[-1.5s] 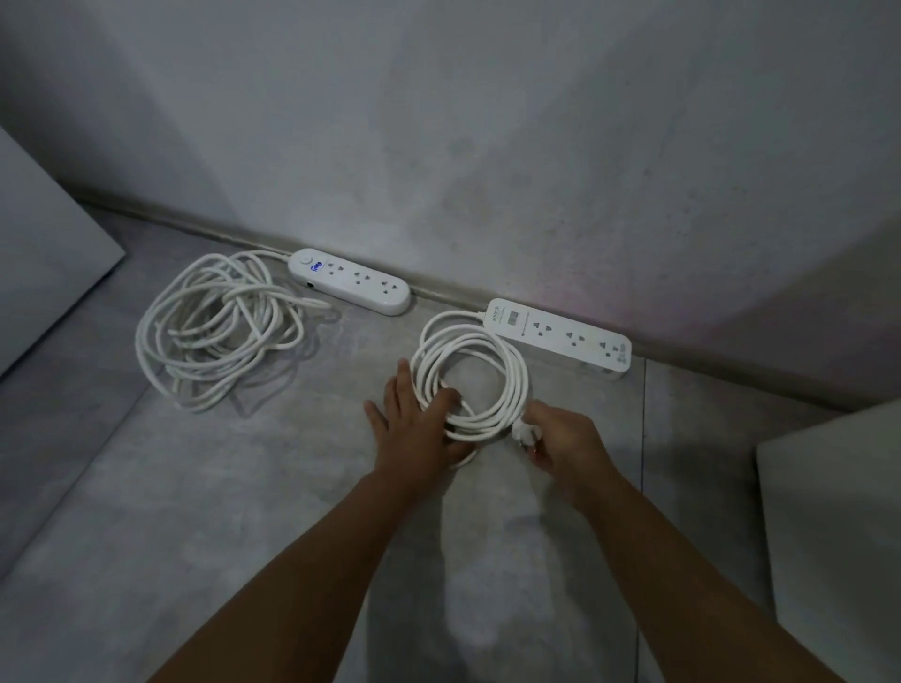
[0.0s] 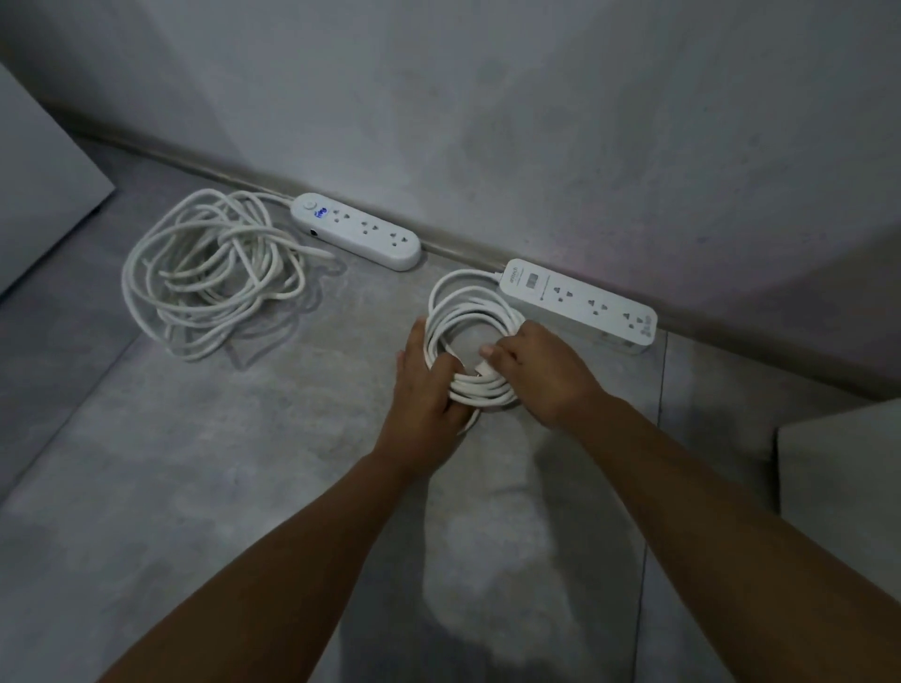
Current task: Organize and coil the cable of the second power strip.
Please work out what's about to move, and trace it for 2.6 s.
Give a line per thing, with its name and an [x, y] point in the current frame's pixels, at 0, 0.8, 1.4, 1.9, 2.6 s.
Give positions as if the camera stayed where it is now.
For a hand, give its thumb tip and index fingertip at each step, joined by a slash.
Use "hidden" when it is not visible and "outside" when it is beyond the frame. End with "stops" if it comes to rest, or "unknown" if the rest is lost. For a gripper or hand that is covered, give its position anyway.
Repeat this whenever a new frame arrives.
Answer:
neatly coiled white power cable with plug: [476, 349] [488, 351] [501, 355] [498, 356] [515, 353]
left hand: [473, 385]/[464, 382] [477, 418]/[470, 338] [487, 401]/[467, 378] [475, 408]/[461, 393] [489, 401]/[496, 349]
right hand: [484, 346]/[497, 374] [507, 340]/[501, 326] [505, 409]/[547, 400] [549, 408]/[560, 412] [565, 400]/[545, 371]

